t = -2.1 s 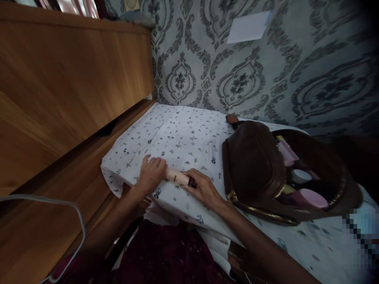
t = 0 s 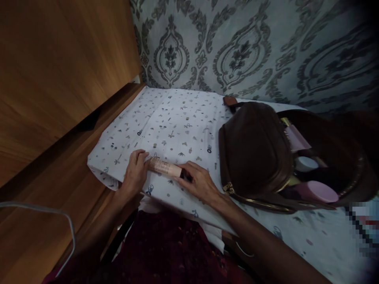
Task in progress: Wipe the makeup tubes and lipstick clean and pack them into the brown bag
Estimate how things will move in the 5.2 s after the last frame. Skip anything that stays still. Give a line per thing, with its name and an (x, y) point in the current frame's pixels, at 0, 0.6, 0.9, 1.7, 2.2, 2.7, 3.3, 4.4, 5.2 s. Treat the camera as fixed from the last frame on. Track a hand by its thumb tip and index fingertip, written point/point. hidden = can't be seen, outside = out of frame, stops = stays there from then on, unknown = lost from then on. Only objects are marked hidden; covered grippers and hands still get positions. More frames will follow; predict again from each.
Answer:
beige makeup tube with dark cap: (166, 167) (167, 170) (164, 168) (159, 163) (161, 167) (163, 169) (152, 170) (168, 177) (171, 241)
left hand: (148, 161)/(150, 154) (157, 165)/(163, 163) (155, 171)/(162, 164) (162, 176)/(173, 170) (142, 163)/(148, 157) (144, 167)/(151, 159) (166, 175)/(175, 167) (160, 164)/(160, 168) (136, 173)/(149, 182)
right hand: (176, 176)/(175, 170) (175, 179)/(175, 172) (175, 178)/(176, 172) (180, 176)/(175, 167) (180, 176)/(173, 169) (182, 177)/(173, 171) (176, 177)/(176, 169) (174, 188)/(178, 176) (187, 280)/(197, 273)

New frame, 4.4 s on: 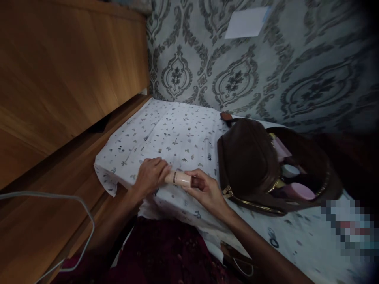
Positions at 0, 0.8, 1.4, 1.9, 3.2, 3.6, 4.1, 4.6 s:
beige makeup tube with dark cap: (175, 177) (179, 235) (165, 218) (185, 134) (191, 137) (187, 137) (192, 133) (189, 142)
white wipe: hidden (153, 190) (147, 163) (162, 116) (182, 111) (184, 114) (186, 118) (189, 122)
left hand: (169, 166)/(167, 170) (150, 171)/(159, 181) (140, 157)/(154, 153) (155, 112)/(168, 107) (196, 106)/(188, 110) (186, 109)/(185, 121) (196, 127)/(191, 129) (202, 125)/(190, 116)
right hand: (182, 187)/(185, 178) (194, 272)/(203, 264) (174, 247)/(178, 255) (195, 157)/(198, 154) (190, 151)/(191, 143) (190, 147)/(185, 149) (196, 144)/(188, 146) (185, 155)/(187, 156)

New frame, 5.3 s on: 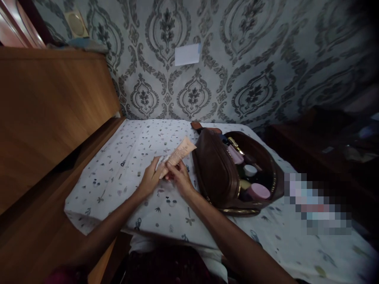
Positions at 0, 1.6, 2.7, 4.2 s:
beige makeup tube with dark cap: (178, 155) (154, 199) (195, 162) (238, 157)
white wipe: (159, 163) hidden hidden (174, 175)
left hand: (166, 163)/(166, 160) (146, 159)/(144, 176) (181, 165)/(174, 177) (179, 171)/(171, 178)
right hand: (167, 163)/(169, 161) (153, 191)/(144, 187) (193, 173)/(193, 162) (237, 153)/(240, 156)

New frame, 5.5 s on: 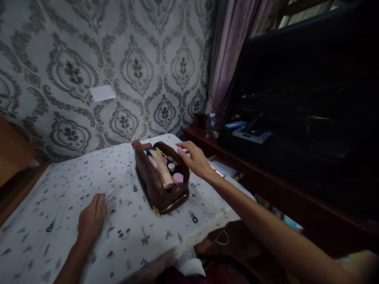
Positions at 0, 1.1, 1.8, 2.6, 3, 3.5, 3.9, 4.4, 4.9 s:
beige makeup tube with dark cap: (163, 169) (163, 169) (163, 169) (163, 163) (162, 159) (161, 158) (164, 163) (164, 161) (164, 159)
white wipe: (108, 198) (100, 203) stops
left hand: (103, 197)/(106, 199) (156, 162)/(155, 164) (160, 164)/(155, 164) (158, 165)/(155, 164) (158, 165)/(155, 164) (159, 165)/(154, 165) (159, 165)/(154, 165) (172, 179)/(162, 157) (172, 181)/(159, 157)
right hand: (177, 150)/(173, 147) (169, 171)/(166, 160) (171, 172)/(167, 161) (169, 180)/(162, 174) (169, 174)/(167, 175) (174, 170)/(165, 164) (180, 177)/(163, 171) (174, 176)/(169, 174) (178, 179)/(171, 177)

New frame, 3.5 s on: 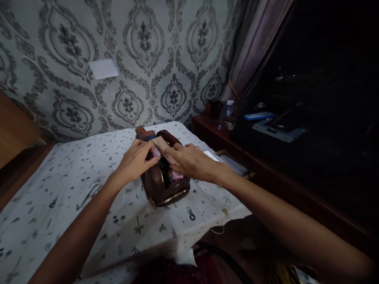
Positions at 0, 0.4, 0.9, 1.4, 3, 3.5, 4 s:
beige makeup tube with dark cap: (163, 148) (165, 154) (166, 152) (165, 149) (162, 139) (165, 138) hidden
left hand: (158, 157)/(153, 155) (158, 156)/(153, 156) (170, 174)/(163, 148) (171, 176)/(160, 148) (141, 131)/(143, 137) unknown
right hand: (175, 163)/(166, 156) (181, 172)/(163, 163) (174, 171)/(169, 167) (178, 174)/(171, 171) (155, 174)/(153, 148) (156, 175)/(154, 148) (160, 176)/(155, 150)

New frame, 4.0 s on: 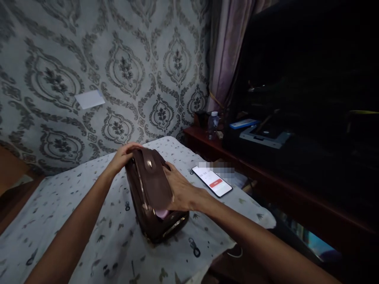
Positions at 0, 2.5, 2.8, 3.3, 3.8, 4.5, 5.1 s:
right hand: (150, 209)/(143, 178) (152, 206)/(149, 180) stops

